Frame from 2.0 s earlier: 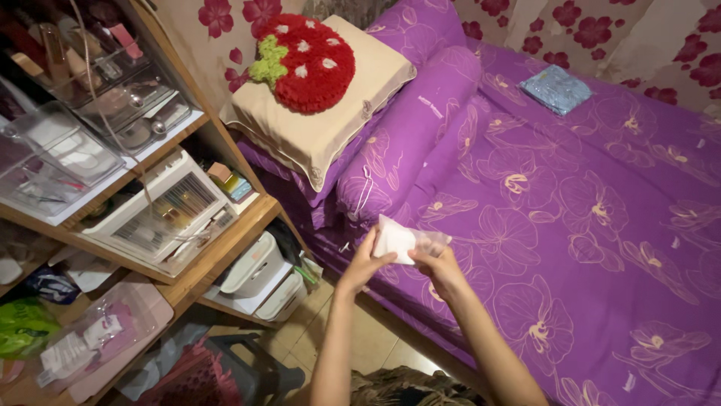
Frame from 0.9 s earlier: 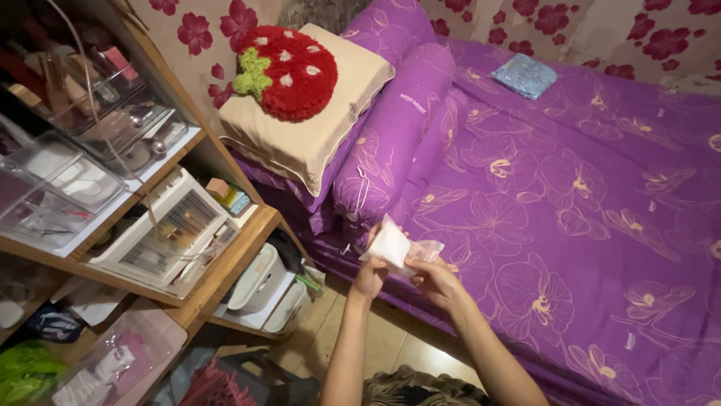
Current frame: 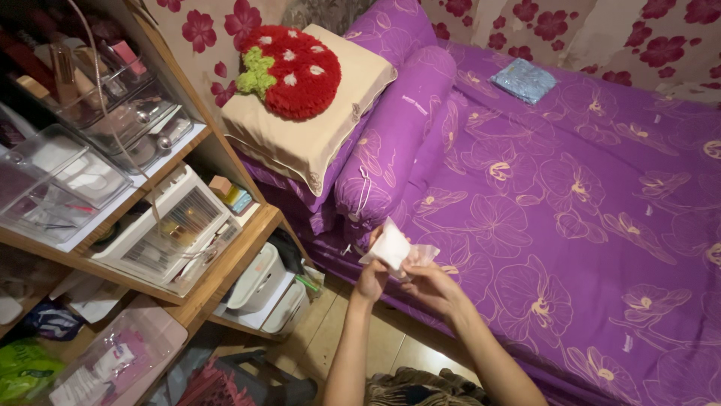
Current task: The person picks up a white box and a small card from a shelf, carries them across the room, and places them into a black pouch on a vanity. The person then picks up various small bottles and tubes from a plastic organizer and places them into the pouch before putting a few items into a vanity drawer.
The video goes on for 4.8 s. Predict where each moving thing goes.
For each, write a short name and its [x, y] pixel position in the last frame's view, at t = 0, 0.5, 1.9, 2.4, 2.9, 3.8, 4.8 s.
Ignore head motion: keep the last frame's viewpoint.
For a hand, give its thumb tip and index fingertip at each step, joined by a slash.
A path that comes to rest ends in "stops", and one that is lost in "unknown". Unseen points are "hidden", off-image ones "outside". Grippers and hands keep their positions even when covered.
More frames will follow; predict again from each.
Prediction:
small translucent bag of white cotton pads: [395, 249] [398, 249] [400, 247] [404, 249] [402, 246] [407, 239] [410, 233]
left hand: [385, 269]/[387, 225] [388, 267]/[387, 222] [383, 264]/[383, 228] [396, 254]/[396, 233] [388, 247]/[385, 230] stops
right hand: [405, 266]/[401, 260] [408, 261]/[401, 257] [401, 262]/[400, 254] [409, 261]/[409, 242] [416, 252]/[410, 243] [437, 224]/[434, 217] [427, 227]/[422, 223]

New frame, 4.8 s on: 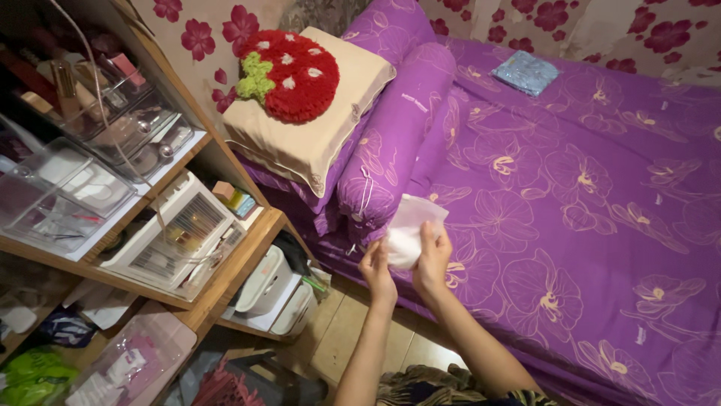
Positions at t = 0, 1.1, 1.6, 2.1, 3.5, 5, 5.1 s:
small translucent bag of white cotton pads: [409, 232] [416, 241] [470, 236] [690, 310] outside outside outside
left hand: [384, 246]/[386, 237] [396, 226]/[395, 234] [467, 221]/[467, 221] [703, 284]/[695, 285] outside outside outside
right hand: [426, 226]/[421, 222] [435, 218]/[441, 228] [473, 222]/[477, 216] outside outside outside outside

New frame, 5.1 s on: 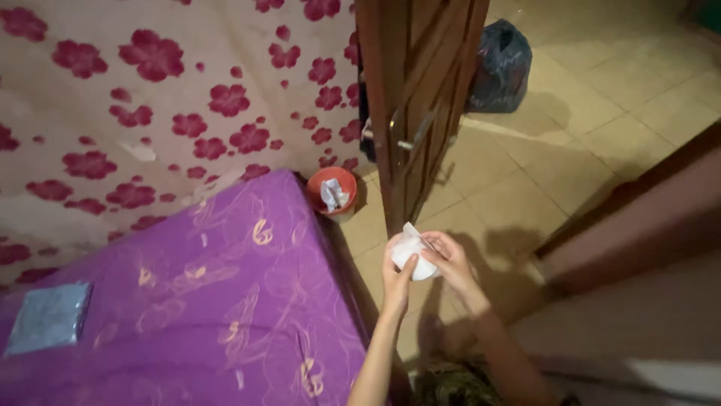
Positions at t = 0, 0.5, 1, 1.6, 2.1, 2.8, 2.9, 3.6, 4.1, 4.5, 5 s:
small translucent bag of white cotton pads: [412, 253] [497, 117] [562, 41] outside outside outside outside outside outside outside outside
left hand: [414, 255]/[397, 233] [490, 108]/[488, 97] [556, 34]/[560, 31] outside outside outside outside outside outside outside outside
right hand: [425, 251]/[424, 238] [513, 113]/[510, 111] [575, 34]/[577, 39] outside outside outside outside outside outside outside outside

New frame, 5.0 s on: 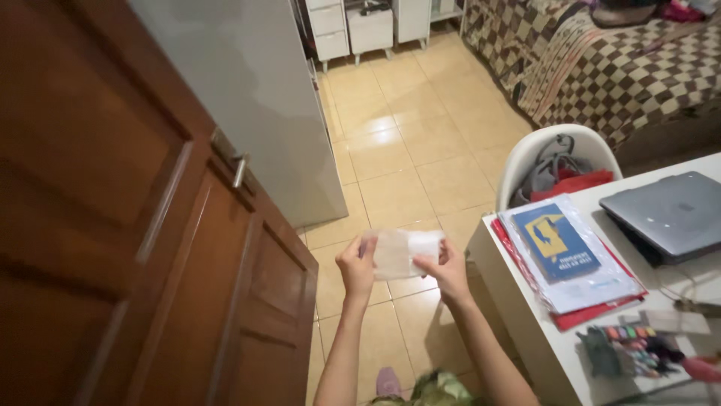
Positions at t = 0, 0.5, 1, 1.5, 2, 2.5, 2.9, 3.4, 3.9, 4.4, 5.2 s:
small translucent bag of white cotton pads: [406, 254] [412, 102] [424, 9] outside outside outside outside outside outside outside outside
left hand: [376, 240]/[373, 247] [391, 84]/[390, 90] outside outside outside outside outside outside outside outside outside
right hand: [418, 260]/[425, 237] [427, 94]/[425, 89] [448, 5]/[444, 7] outside outside outside outside outside outside outside outside

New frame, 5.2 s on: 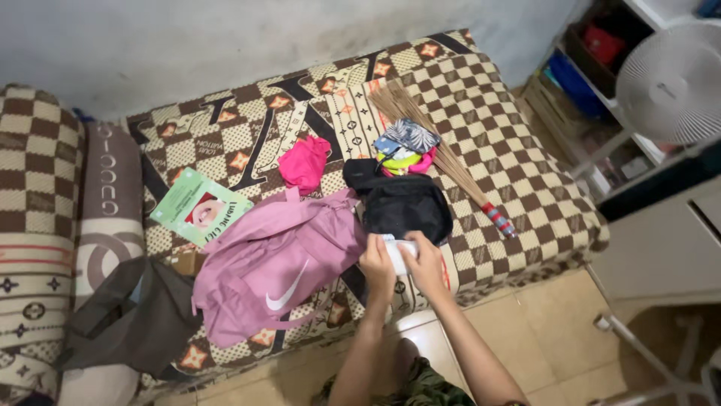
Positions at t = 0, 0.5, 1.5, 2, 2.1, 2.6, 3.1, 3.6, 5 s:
small translucent bag of white cotton pads: [398, 254] [404, 210] outside outside outside outside outside outside outside
black pouch with floral exterior: [406, 209] [406, 220] outside outside outside outside outside outside outside
left hand: [377, 237]/[381, 240] [382, 231]/[359, 221] outside outside outside outside outside outside outside
right hand: [403, 245]/[407, 243] [407, 214]/[418, 202] outside outside outside outside outside outside outside

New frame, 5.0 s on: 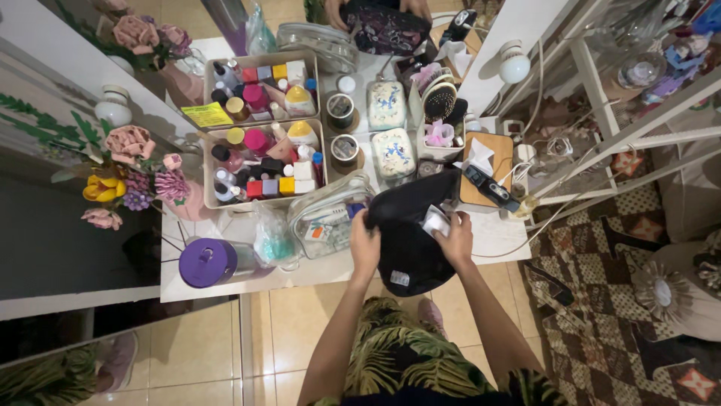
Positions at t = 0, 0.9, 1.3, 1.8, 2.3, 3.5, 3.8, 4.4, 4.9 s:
small translucent bag of white cotton pads: [436, 222] [425, 243] stops
small yellow carton: [286, 186] [286, 186] [286, 186] [270, 185] [247, 184] [242, 211] [244, 212] [280, 212] [257, 199]
left hand: [375, 228]/[366, 211] [283, 241]/[263, 224] [264, 219]/[241, 203] [245, 202]/[227, 190] [258, 209]/[230, 184] [255, 222]/[241, 207] [255, 224]/[242, 207] [267, 234]/[251, 211] [262, 218]/[248, 210]
right hand: [435, 232]/[449, 214] [303, 212]/[294, 201] [288, 186]/[278, 176] [280, 181]/[270, 173] [243, 189]/[243, 163] [248, 224]/[243, 216] [249, 230]/[240, 215] [298, 214]/[293, 200] [344, 165]/[345, 161]

